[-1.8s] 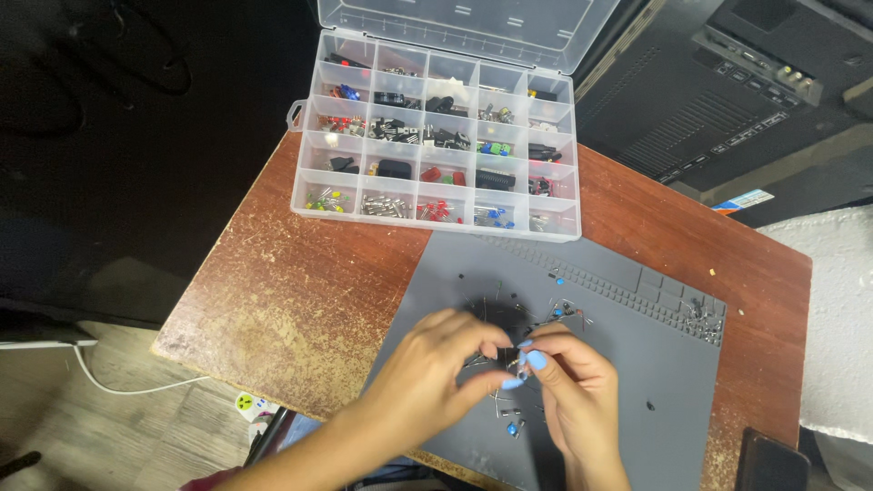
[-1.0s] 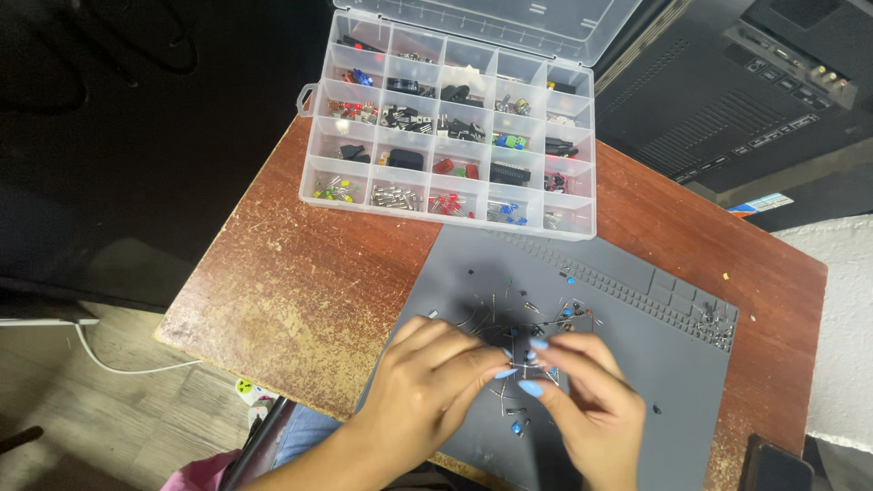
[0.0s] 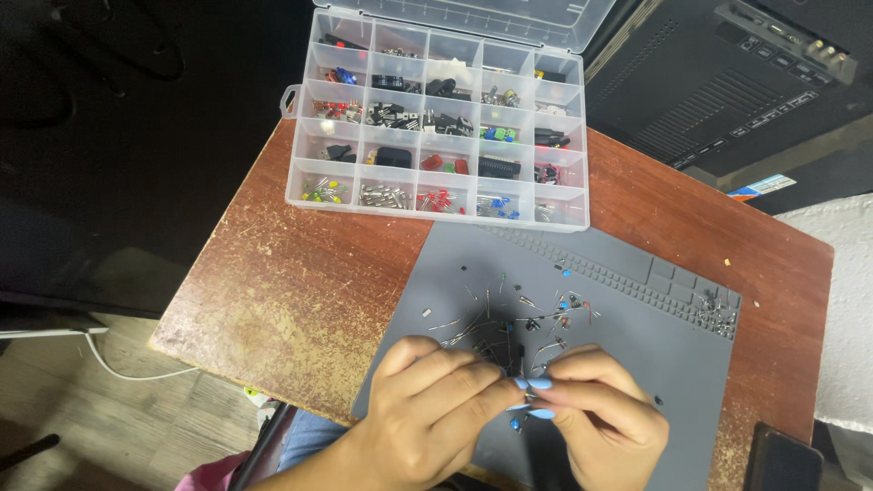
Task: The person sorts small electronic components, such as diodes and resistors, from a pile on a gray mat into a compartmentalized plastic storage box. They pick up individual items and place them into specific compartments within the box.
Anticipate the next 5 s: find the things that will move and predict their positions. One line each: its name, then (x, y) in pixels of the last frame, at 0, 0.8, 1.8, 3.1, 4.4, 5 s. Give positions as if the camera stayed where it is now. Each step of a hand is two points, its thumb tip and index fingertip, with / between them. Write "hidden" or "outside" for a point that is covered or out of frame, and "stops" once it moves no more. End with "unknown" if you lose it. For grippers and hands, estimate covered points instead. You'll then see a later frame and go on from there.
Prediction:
left hand: (487, 403)/(516, 389) (497, 399)/(491, 346) (486, 392)/(493, 385) (495, 415)/(517, 385) (515, 71)/(490, 72) (476, 258)/(467, 257)
right hand: (542, 401)/(538, 389) (550, 386)/(548, 376) (544, 400)/(541, 393) (514, 398)/(518, 388) (622, 304)/(611, 309) (592, 377)/(592, 367)

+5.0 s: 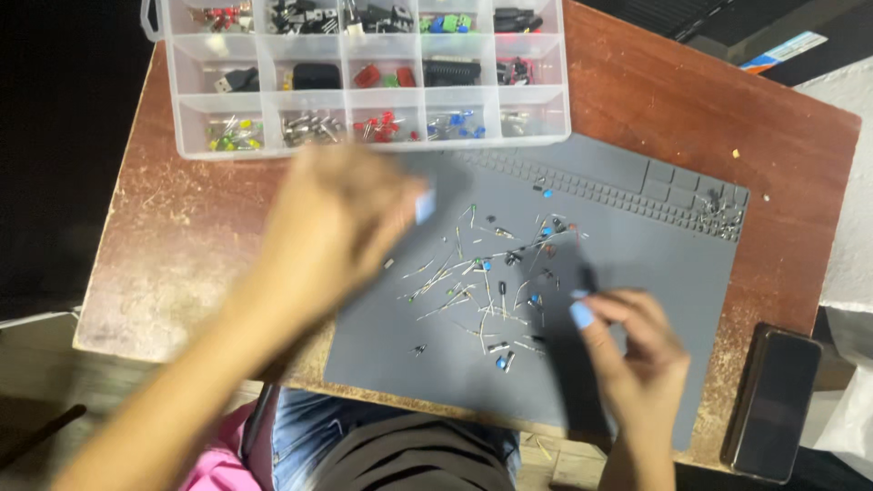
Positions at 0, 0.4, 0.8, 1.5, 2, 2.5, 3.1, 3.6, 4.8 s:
small black diode with wire leads: hidden hidden hidden hidden hidden hidden (451, 297) (472, 321) (444, 363)
left hand: (423, 201)/(415, 200) (449, 358)/(448, 342) (502, 345)/(470, 326) (480, 337)/(470, 336) (470, 322)/(462, 322) (456, 307)/(451, 307) (443, 307)/(440, 303) (466, 367)/(458, 308) (428, 374)/(439, 361)
right hand: (580, 314)/(580, 303) (496, 373)/(507, 351) (520, 357)/(523, 342) (515, 355)/(526, 330) (569, 326)/(537, 301) (604, 355)/(552, 405) (499, 311)/(501, 293) (493, 317)/(487, 317) (485, 349)/(484, 330)

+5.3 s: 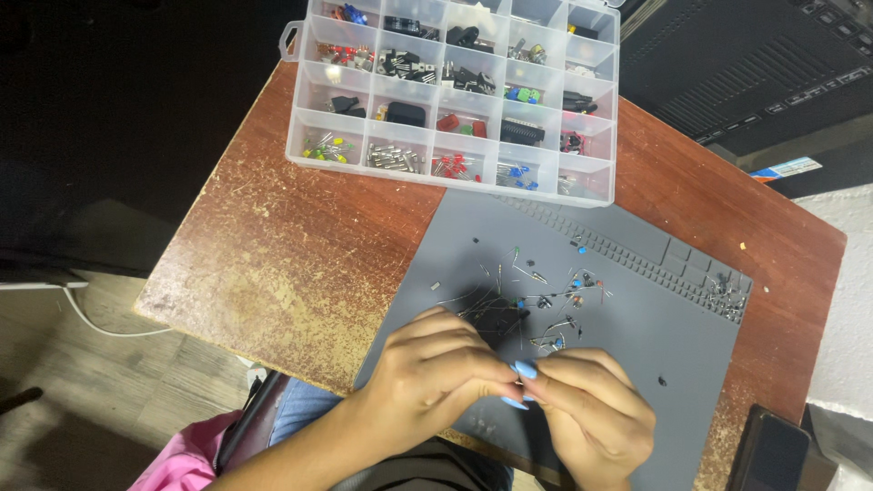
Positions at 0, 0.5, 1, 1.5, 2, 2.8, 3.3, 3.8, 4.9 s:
small black diode with wire leads: (520, 385) (522, 384) (529, 381) (523, 361) (538, 375) hidden hidden hidden hidden
left hand: (511, 384)/(517, 380) (493, 379)/(504, 375) (516, 388)/(526, 369) (503, 367)/(506, 351) (525, 380)/(535, 359) (485, 186)/(484, 177) (504, 19)/(526, 26) (506, 22)/(518, 26) (481, 275)/(491, 265)
right hand: (535, 382)/(525, 373) (554, 386)/(541, 380) (545, 377)/(542, 371) (564, 376)/(568, 365) (552, 380)/(553, 371) (601, 279)/(596, 268) (584, 278)/(589, 280) (615, 276)/(605, 271) (594, 285)/(592, 280)

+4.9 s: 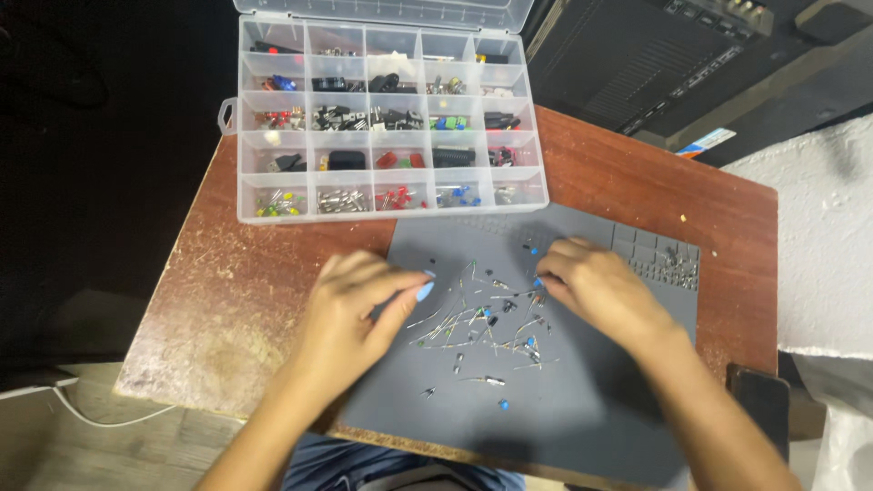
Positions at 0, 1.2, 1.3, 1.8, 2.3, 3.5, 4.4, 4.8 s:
small diode with short wire leads: hidden (474, 327) (475, 333) (482, 345) (487, 351) (474, 363) stops
left hand: (421, 293)/(429, 283) (456, 332)/(459, 327) (455, 337)/(459, 331) (482, 369)/(474, 345) (487, 366)/(478, 347) (461, 360)/(466, 363) (466, 363)/(466, 368) (458, 358)/(460, 364)
right hand: (544, 281)/(542, 278) (481, 355)/(484, 314) (478, 357)/(482, 324) (488, 357)/(485, 349) (497, 359)/(499, 353) (484, 371)/(479, 366) (496, 363)/(490, 362) (502, 360)/(495, 362)

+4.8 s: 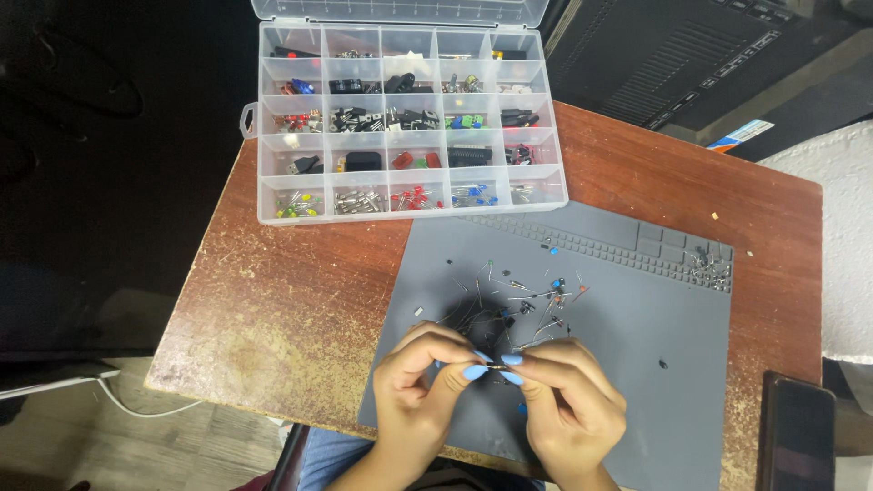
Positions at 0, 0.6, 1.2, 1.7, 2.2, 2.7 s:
small diode with short wire leads: (495, 367) (503, 372) (511, 383) (508, 398) (506, 396) (517, 395)
left hand: (475, 358)/(478, 365) (495, 373)/(499, 366) (491, 384)/(494, 376) (490, 397)/(504, 395) (481, 394)/(491, 393) (462, 394)/(466, 386)
right hand: (521, 362)/(514, 363) (527, 371)/(518, 367) (511, 393)/(524, 358) (529, 394)/(515, 391) (533, 390)/(523, 388) (549, 388)/(539, 388)

